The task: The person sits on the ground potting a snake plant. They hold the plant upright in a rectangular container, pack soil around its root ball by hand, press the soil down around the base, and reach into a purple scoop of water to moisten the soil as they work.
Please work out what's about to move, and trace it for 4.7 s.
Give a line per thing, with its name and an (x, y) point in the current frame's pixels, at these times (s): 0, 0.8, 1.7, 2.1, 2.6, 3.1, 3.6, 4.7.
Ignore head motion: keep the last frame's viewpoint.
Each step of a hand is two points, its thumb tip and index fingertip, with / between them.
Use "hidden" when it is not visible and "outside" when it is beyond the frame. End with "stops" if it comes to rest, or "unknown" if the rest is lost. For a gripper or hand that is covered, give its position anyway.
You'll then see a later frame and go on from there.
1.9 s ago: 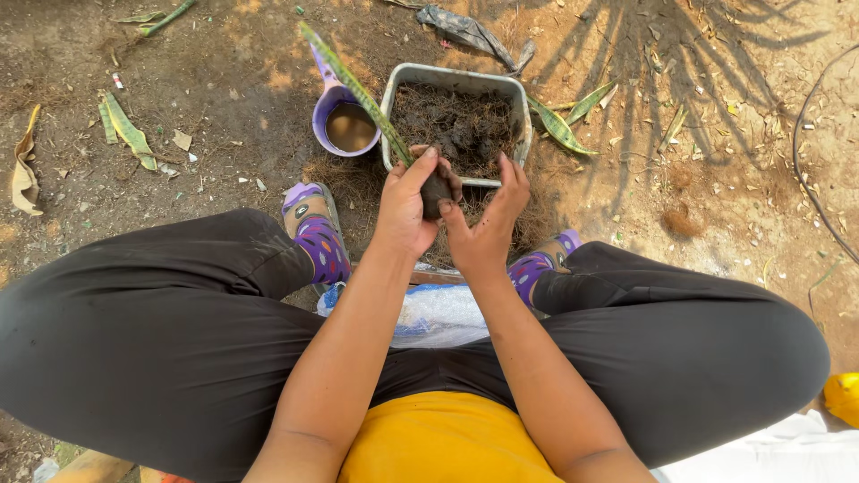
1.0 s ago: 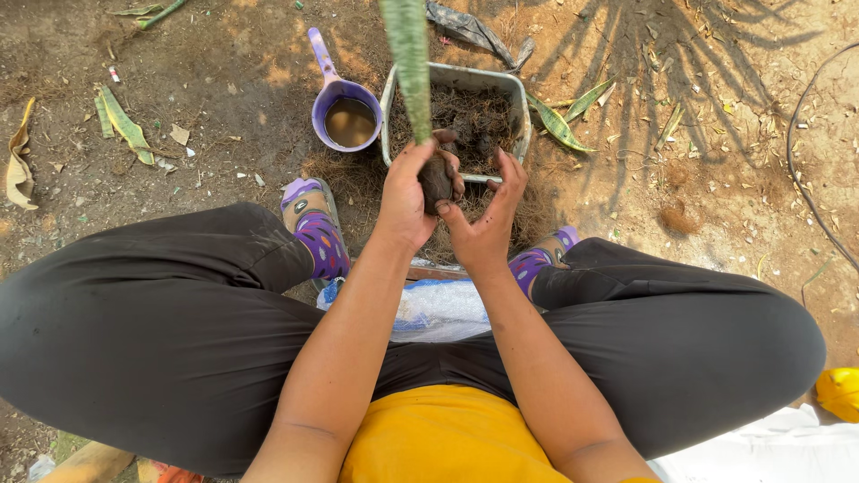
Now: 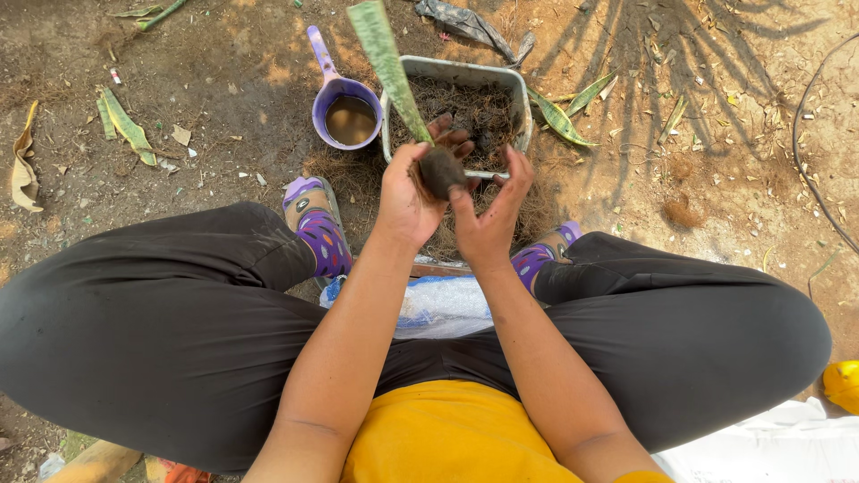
snake plant cutting with soil root ball: (404, 105) (381, 118) (386, 133) (387, 145) (367, 114) (344, 58) (359, 48) (389, 19)
dark clump of fibrous soil: hidden hidden hidden hidden hidden (443, 61) (439, 56) (465, 46)
left hand: (428, 136)/(452, 113) (430, 147)/(422, 141) (435, 132)/(435, 134) (419, 127)/(428, 141) (403, 98)/(410, 114) (380, 35)/(377, 39) (392, 20)/(382, 23) (438, 3)/(434, 23)
right hand: (445, 168)/(514, 120) (444, 164)/(513, 118) (409, 177)/(500, 113) (414, 169)/(495, 116) (441, 132)/(497, 92) (431, 42)/(442, 51) (411, 32)/(432, 29) (434, 4)/(435, 12)

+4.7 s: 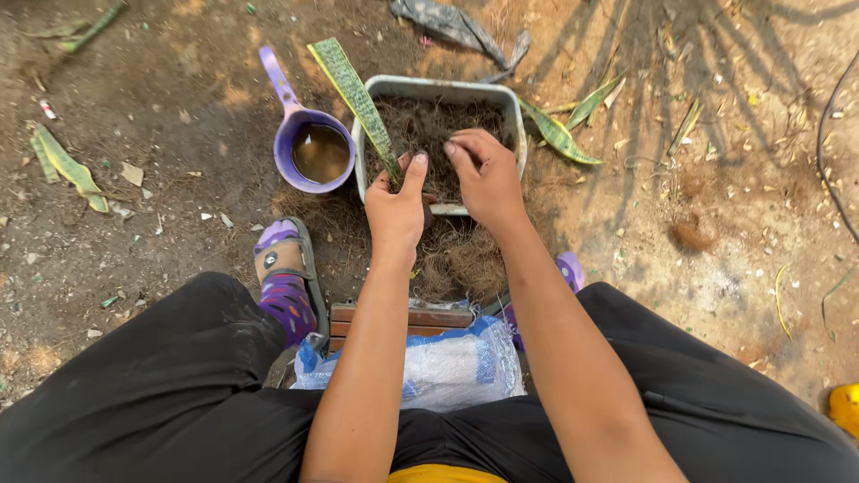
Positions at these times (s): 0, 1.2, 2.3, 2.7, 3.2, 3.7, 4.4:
snake plant cutting with soil root ball: (373, 127) (346, 100) (410, 114) (418, 125) (417, 130) (407, 120) (387, 141)
dark clump of fibrous soil: (463, 154) (436, 113) (502, 163) (515, 181) (512, 181) (495, 172) (488, 203)
left hand: (430, 114)/(426, 121) (436, 124)/(416, 109) (488, 153)/(484, 146) (496, 172)/(493, 166) (499, 167)/(496, 163) (493, 152)/(488, 154) (478, 156)/(476, 152)
right hand: (425, 112)/(427, 113) (463, 128)/(454, 95) (526, 168)/(531, 129) (521, 189)/(524, 137) (515, 182)/(518, 131) (486, 173)/(482, 127) (486, 186)/(486, 176)

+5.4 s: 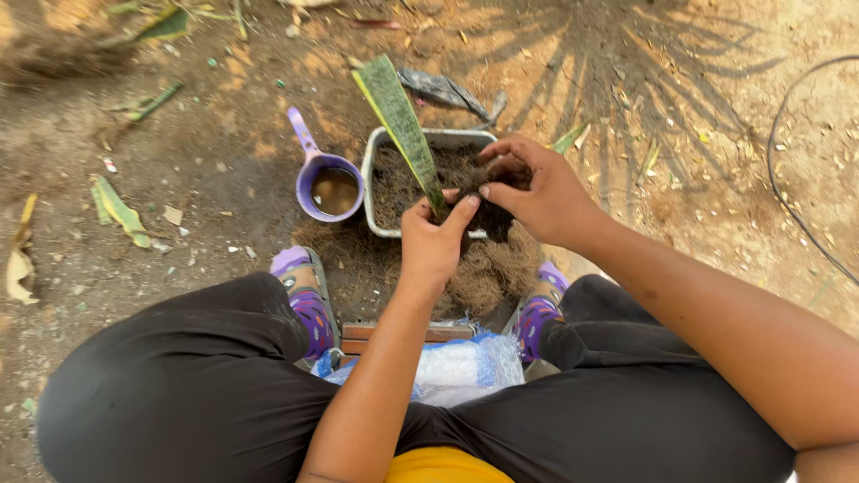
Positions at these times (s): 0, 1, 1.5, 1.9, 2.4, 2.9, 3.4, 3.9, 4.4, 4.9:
snake plant cutting with soil root ball: (413, 150) (325, 87) (344, 44) (348, 70) (371, 91) (426, 83) (393, 79) (396, 79) (395, 83) (372, 80)
dark clump of fibrous soil: (490, 192) (435, 189) (424, 140) (415, 133) (418, 150) (454, 149) (434, 143) (436, 135) (438, 125) (426, 119)
left hand: (486, 177)/(481, 177) (415, 177)/(413, 170) (409, 122)/(402, 120) (403, 127)/(399, 125) (413, 145)/(409, 142) (441, 135)/(442, 141) (424, 129)/(426, 130) (420, 139)/(419, 139) (430, 156)/(427, 145) (419, 146)/(414, 138)
right hand: (476, 186)/(474, 150) (471, 197)/(466, 172) (443, 132)/(448, 116) (421, 119)/(422, 102) (430, 144)/(433, 131) (458, 141)/(459, 137) (441, 146)/(447, 136) (447, 153)/(452, 146) (451, 144)/(468, 105) (441, 149)/(455, 102)

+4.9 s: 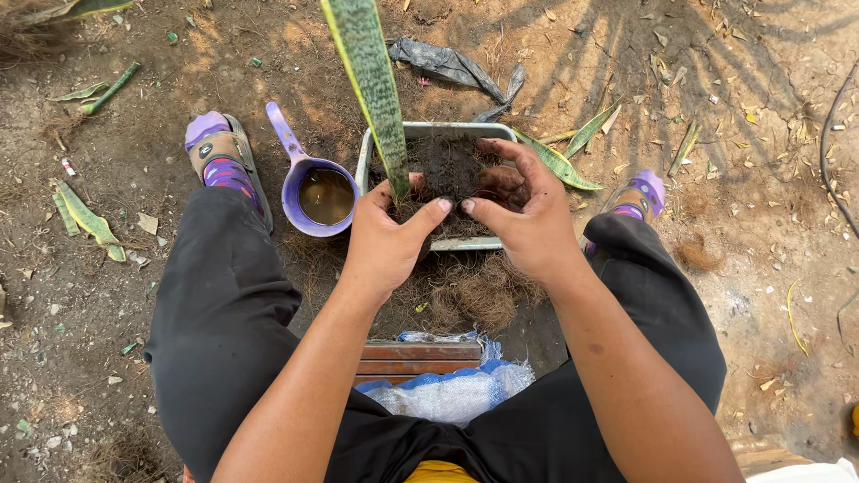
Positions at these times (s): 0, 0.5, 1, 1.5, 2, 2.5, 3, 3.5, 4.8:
snake plant cutting with soil root ball: (387, 123) (388, 128) (392, 132) (404, 130) (400, 120) (429, 122) (437, 113) (438, 109) (435, 121)
dark clump of fibrous soil: (451, 170) (451, 175) (445, 178) (447, 175) (451, 171) (465, 195) (479, 177) (477, 187) (475, 204)
left hand: (444, 205)/(436, 189) (451, 207)/(446, 188) (446, 205)/(444, 192) (449, 206)/(450, 192) (444, 198)/(441, 189) (454, 199)/(458, 197) (461, 189)/(459, 184) (463, 189)/(452, 183) (456, 191)/(449, 182)
right hand: (469, 208)/(486, 148) (479, 204)/(492, 156) (467, 201)/(485, 146) (467, 202)/(478, 147) (473, 191)/(490, 135) (479, 201)/(500, 142) (493, 185)/(510, 131) (483, 192)/(512, 127) (491, 196)/(490, 168)

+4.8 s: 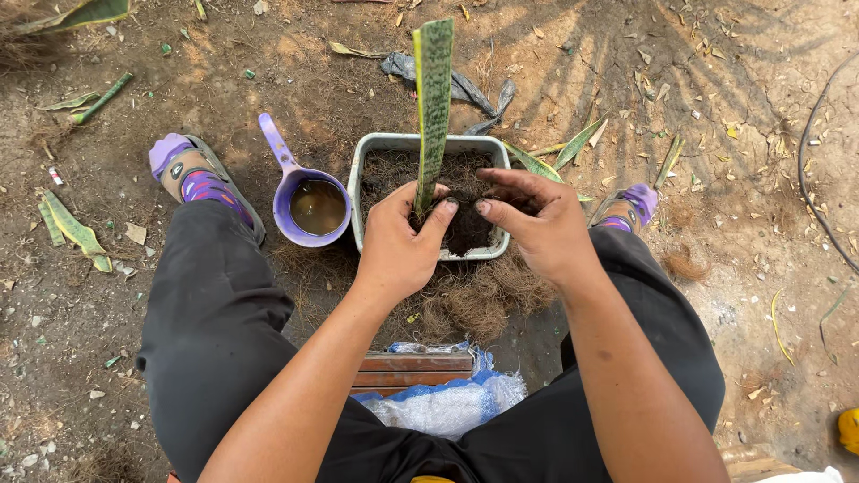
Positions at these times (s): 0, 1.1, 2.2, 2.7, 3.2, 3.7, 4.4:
snake plant cutting with soil root ball: (432, 140) (462, 171) (396, 136) (399, 134) (432, 147) (394, 136) (416, 142)
dark clump of fibrous soil: (470, 217) (465, 224) (455, 211) (459, 208) (460, 213) (452, 208) (458, 212)
left hand: (452, 206)/(445, 197) (454, 220)/(446, 215) (436, 199)/(432, 197) (444, 200)/(437, 192) (448, 206)/(444, 195) (439, 194)/(435, 188) (445, 203)/(441, 195)
right hand: (485, 210)/(484, 184) (473, 212)/(476, 202) (470, 209)/(474, 179) (478, 197)/(476, 183) (475, 202)/(477, 194) (470, 202)/(472, 185) (474, 199)/(471, 194)

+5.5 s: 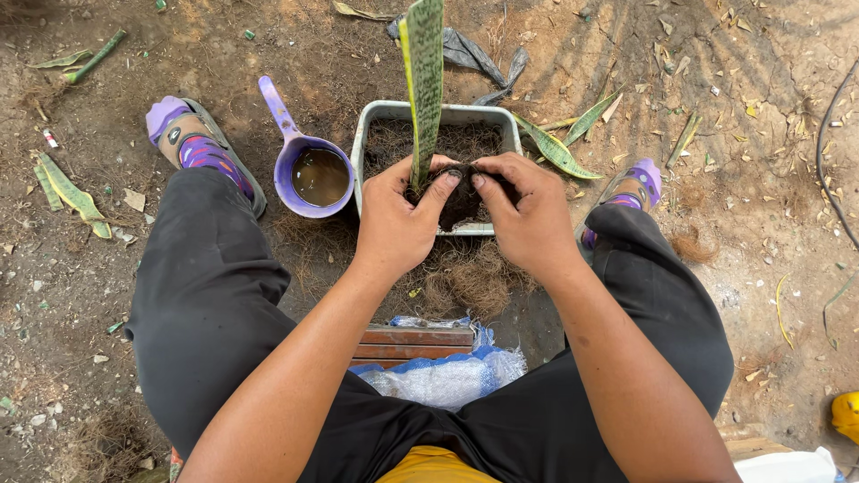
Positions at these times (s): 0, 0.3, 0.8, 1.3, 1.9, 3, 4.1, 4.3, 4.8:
snake plant cutting with soil root ball: (425, 115) (407, 105) (415, 107) (401, 106) (413, 101) (449, 104) (348, 105) (361, 97) (360, 99)
dark clump of fibrous soil: (463, 190) (458, 183) (466, 187) (458, 183) (469, 153) (481, 140) (424, 171) stops
left hand: (453, 178)/(452, 170) (449, 170)/(446, 159) (453, 175)/(453, 167) (448, 170)/(448, 160) (457, 168)/(453, 158) (463, 183)/(467, 173) (403, 120)/(387, 102) (405, 116)/(399, 99) (408, 126)/(411, 120)
right hand: (479, 180)/(478, 167) (478, 181)/(475, 156) (482, 174)/(481, 170) (474, 177)/(473, 168) (479, 177)/(505, 114) (486, 182)/(532, 85) (439, 222)/(419, 186) (448, 199)/(448, 165) (433, 206)/(428, 193)

